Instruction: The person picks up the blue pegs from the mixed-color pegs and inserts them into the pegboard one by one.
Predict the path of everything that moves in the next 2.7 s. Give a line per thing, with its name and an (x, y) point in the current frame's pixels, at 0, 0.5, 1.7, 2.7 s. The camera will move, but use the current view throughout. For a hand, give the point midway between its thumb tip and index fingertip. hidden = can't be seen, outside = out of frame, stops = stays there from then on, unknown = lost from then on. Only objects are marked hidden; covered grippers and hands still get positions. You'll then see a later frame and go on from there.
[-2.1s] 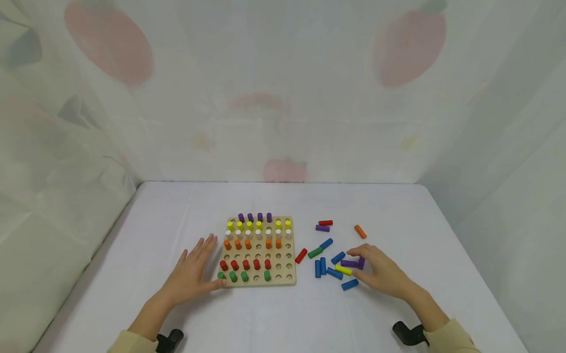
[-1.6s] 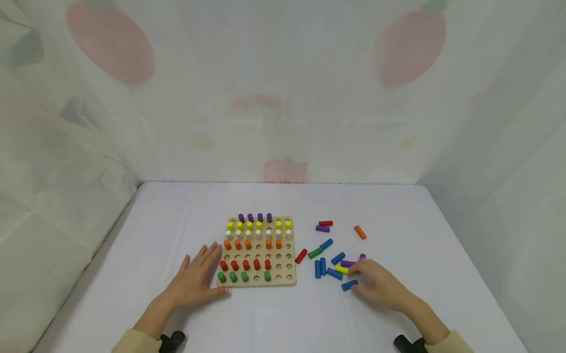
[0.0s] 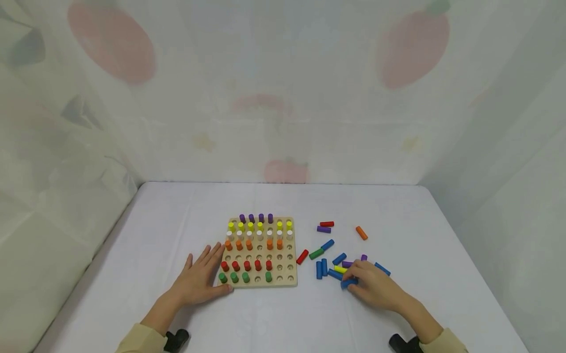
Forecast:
blue peg: (348, 282) (339, 271) (308, 250) (270, 244)
right hand: (340, 287) (330, 275) (299, 253) (261, 246)

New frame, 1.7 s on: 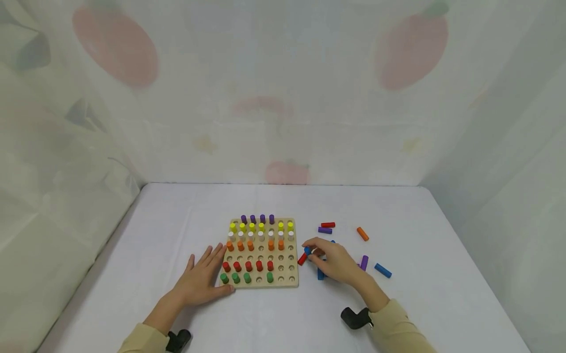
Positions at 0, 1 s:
blue peg: (309, 251) (271, 244)
right hand: (300, 254) (262, 246)

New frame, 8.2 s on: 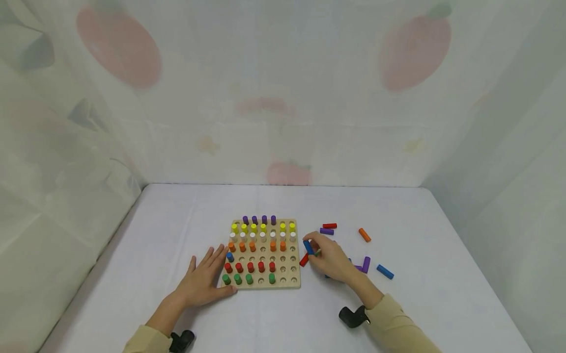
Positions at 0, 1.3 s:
blue peg: (309, 247) (276, 241)
right hand: (300, 249) (266, 244)

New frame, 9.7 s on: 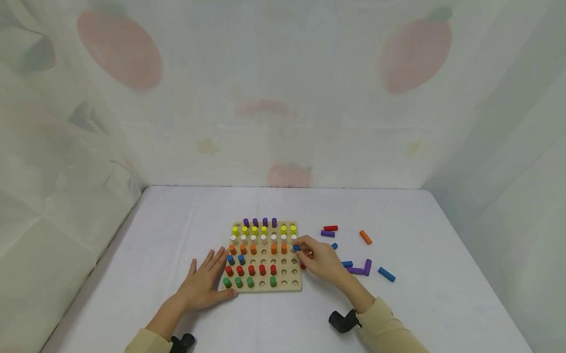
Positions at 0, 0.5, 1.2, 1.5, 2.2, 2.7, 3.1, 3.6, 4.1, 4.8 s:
blue peg: (297, 249) (282, 246) (263, 250) (257, 252) (252, 256) stops
right hand: (288, 251) (273, 249) (254, 251) (246, 254) (243, 258) (242, 258) (242, 257) (254, 252) (278, 247) (313, 247)

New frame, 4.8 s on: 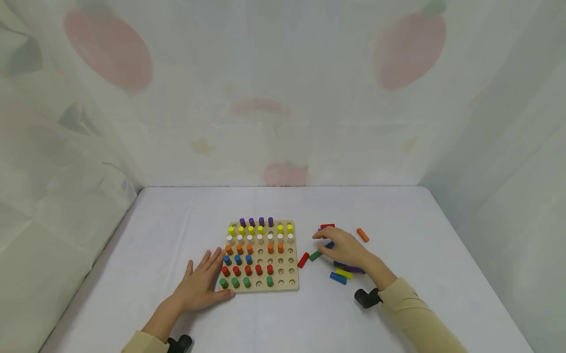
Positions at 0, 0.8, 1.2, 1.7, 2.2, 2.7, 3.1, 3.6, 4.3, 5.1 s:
blue peg: (329, 246) (329, 248) (331, 247) (329, 244) (319, 238) (305, 239) (292, 244) (278, 248) (263, 253) (260, 256)
right hand: (310, 246) (319, 252) (320, 251) (319, 248) (309, 241) (296, 242) (285, 246) (269, 249) (255, 254) (251, 257)

